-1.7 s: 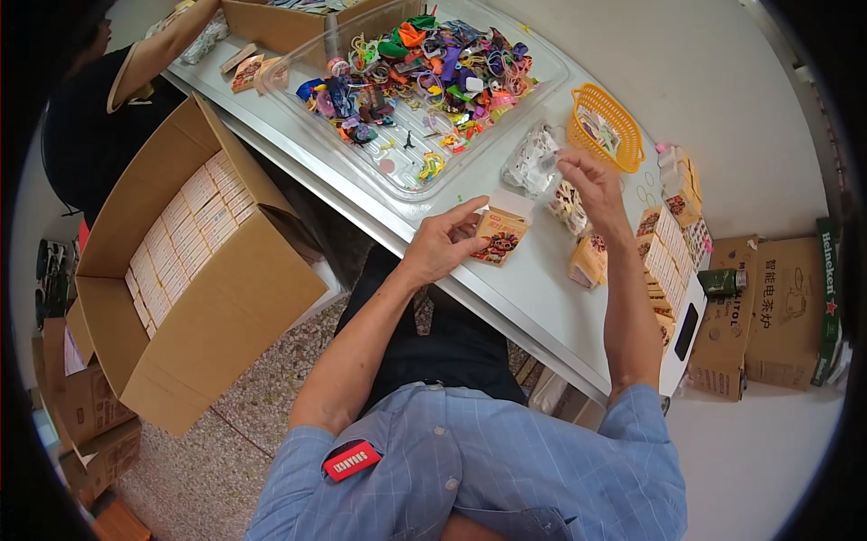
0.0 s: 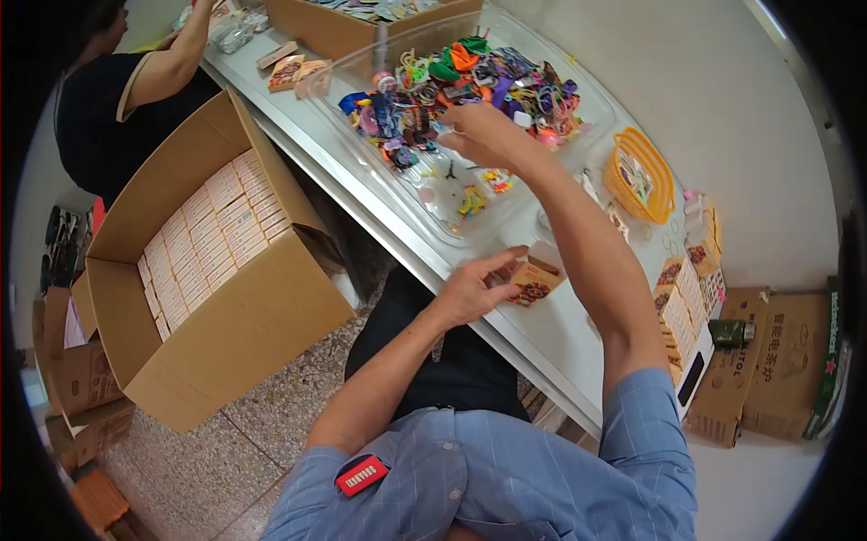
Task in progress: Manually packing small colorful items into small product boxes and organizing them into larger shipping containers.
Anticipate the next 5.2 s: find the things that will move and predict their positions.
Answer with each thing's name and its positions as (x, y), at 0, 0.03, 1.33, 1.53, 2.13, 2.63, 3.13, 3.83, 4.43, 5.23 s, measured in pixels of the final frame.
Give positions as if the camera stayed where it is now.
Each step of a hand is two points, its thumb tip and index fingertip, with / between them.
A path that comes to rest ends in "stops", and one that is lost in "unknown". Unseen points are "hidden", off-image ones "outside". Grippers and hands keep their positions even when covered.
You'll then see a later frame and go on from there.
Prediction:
dark blue toy packet: (436, 127) (436, 127) (528, 272) (550, 235) (527, 267) (528, 272) hidden hidden hidden hidden
right hand: (444, 140)/(449, 126) (434, 137)/(443, 125) (570, 268)/(559, 256) (588, 258)/(580, 247) (546, 303)/(532, 290) (522, 303)/(517, 283) (529, 295)/(523, 273) (503, 169)/(497, 160) (514, 145)/(513, 139) (585, 264)/(576, 253)

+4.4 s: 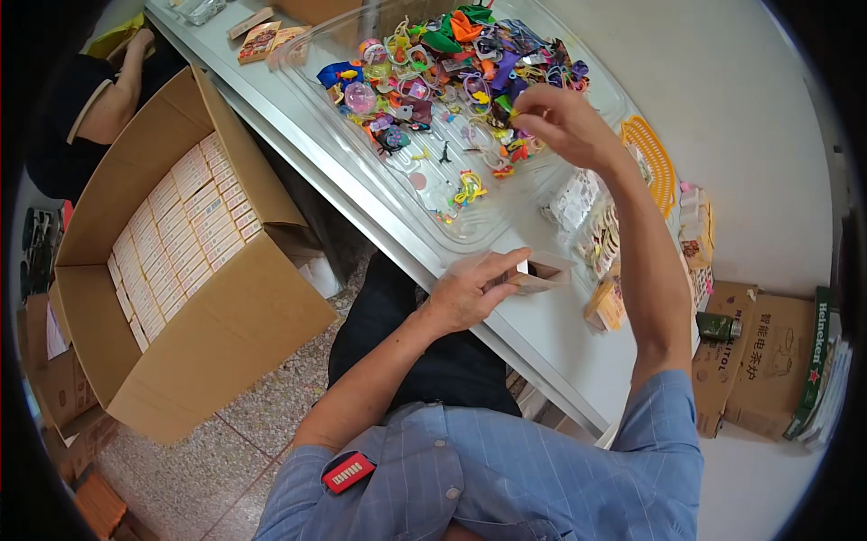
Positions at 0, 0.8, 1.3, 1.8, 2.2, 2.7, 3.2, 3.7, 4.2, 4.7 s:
small orange printed product box: (534, 277) (547, 289) (543, 304) (544, 304) (544, 303) (544, 308) (543, 321) (541, 329) (540, 326) (622, 360)
left hand: (513, 292)/(527, 253) (508, 288)/(517, 243) (504, 274)/(516, 262) (507, 259)/(520, 258) (519, 264)/(524, 262) (512, 277)/(521, 265) (510, 298)/(520, 283) (518, 292)/(523, 285) (507, 298)/(519, 285) (524, 309)/(528, 274)
right hand: (525, 130)/(524, 122) (594, 268)/(585, 254) (545, 283)/(533, 267) (543, 275)/(533, 260) (541, 281)/(535, 265) (529, 291)/(536, 275) (530, 308)/(536, 292) (537, 306)/(537, 294) (524, 310)/(533, 296) (606, 367)/(619, 364)

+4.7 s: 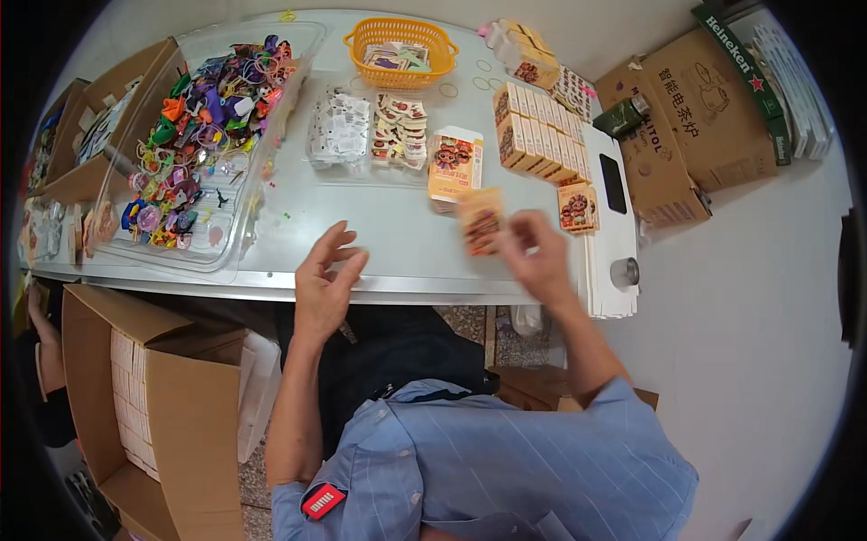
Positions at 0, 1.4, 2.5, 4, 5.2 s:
small orange printed product box: (481, 222) (574, 192) (570, 203) stops
small orange printed product box: (455, 164) (455, 164) (377, 314) (360, 382) (356, 379)
left hand: (357, 254)/(343, 224) (346, 258)/(339, 240) (372, 349)/(368, 255) (337, 375)/(330, 358) (338, 379)/(336, 365)
right hand: (497, 238)/(509, 225) (550, 189)/(592, 176) (401, 282)/(396, 295) (359, 356)/(347, 339) (366, 369)/(347, 346)

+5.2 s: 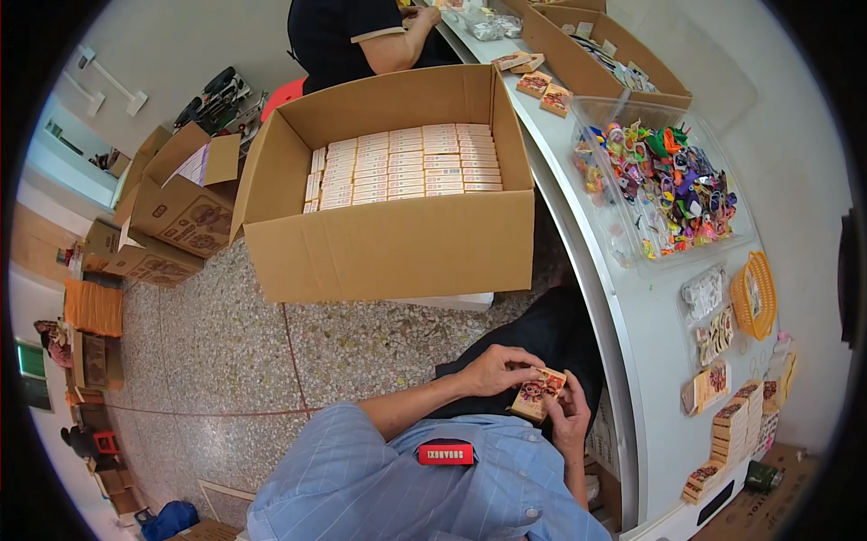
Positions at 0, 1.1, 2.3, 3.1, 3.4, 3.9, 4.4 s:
small orange printed product box: (538, 392) (567, 381) hidden (597, 402) (611, 387) (664, 342) (659, 339)
left hand: (536, 377)/(543, 371) (549, 383)/(562, 352) (584, 403)/(587, 393) (561, 394)/(585, 396) (572, 381)/(598, 348) (645, 350)/(652, 324) (640, 350)/(646, 327)
right hand: (549, 397)/(560, 374) (566, 395)/(577, 374) (434, 426)/(423, 394) (623, 409)/(603, 387) (604, 404)/(634, 373) (758, 299)/(768, 294) (752, 289)/(750, 297)

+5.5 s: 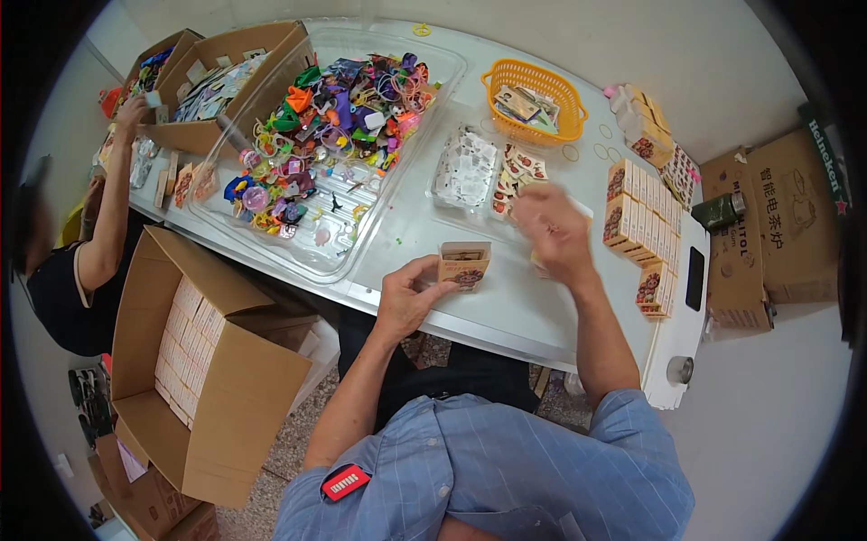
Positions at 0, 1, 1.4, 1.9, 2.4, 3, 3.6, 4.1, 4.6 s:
red and cream sticker: hidden (525, 159) (472, 245) hidden hidden hidden hidden hidden hidden
small white sachet: hidden hidden hidden hidden (479, 173) (504, 156) (494, 189) (466, 227) hidden
right hand: (520, 216)/(514, 204) (534, 161)/(539, 162) (486, 246)/(483, 237) (489, 190)/(489, 174) (481, 183)/(485, 174) (501, 157)/(493, 165) (502, 188)/(491, 182) (479, 231)/(474, 223) (383, 126)/(384, 105)

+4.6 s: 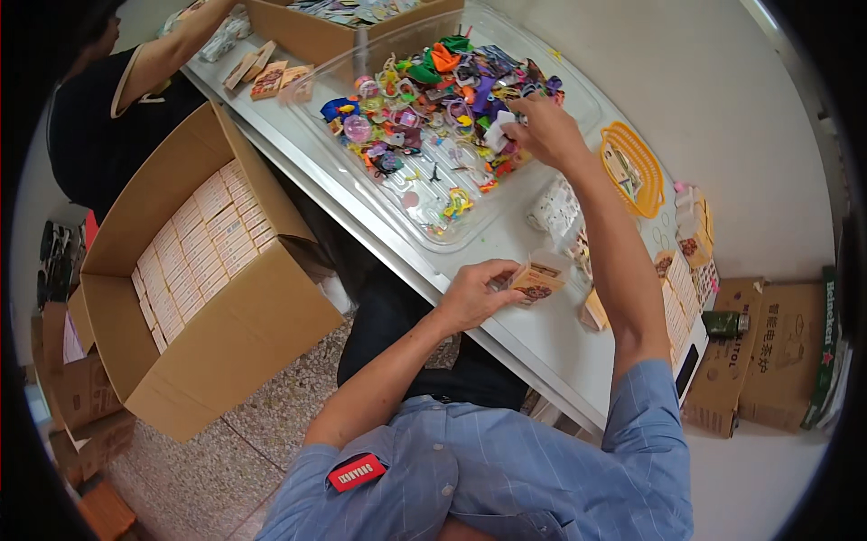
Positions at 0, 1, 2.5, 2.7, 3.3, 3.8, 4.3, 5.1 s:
small orange printed product box: (538, 280) (536, 273) (531, 281) (534, 282) (532, 292) (523, 295) stops
purple and green toy: (515, 115) (578, 189) (539, 274) (540, 274) (536, 284) (527, 287) stops
left hand: (523, 297)/(522, 269) (521, 292)/(520, 264) (516, 295)/(518, 271) (517, 295)/(519, 272) (512, 302)/(517, 280) (512, 282)/(518, 278) (521, 283)/(530, 278) (521, 285)/(528, 280)
right hand: (510, 127)/(518, 110) (590, 186)/(577, 183) (554, 292)/(545, 275) (554, 280)/(550, 271) (564, 286)/(554, 281) (544, 291)/(535, 279) (544, 298)/(539, 283) (542, 302)/(538, 286)

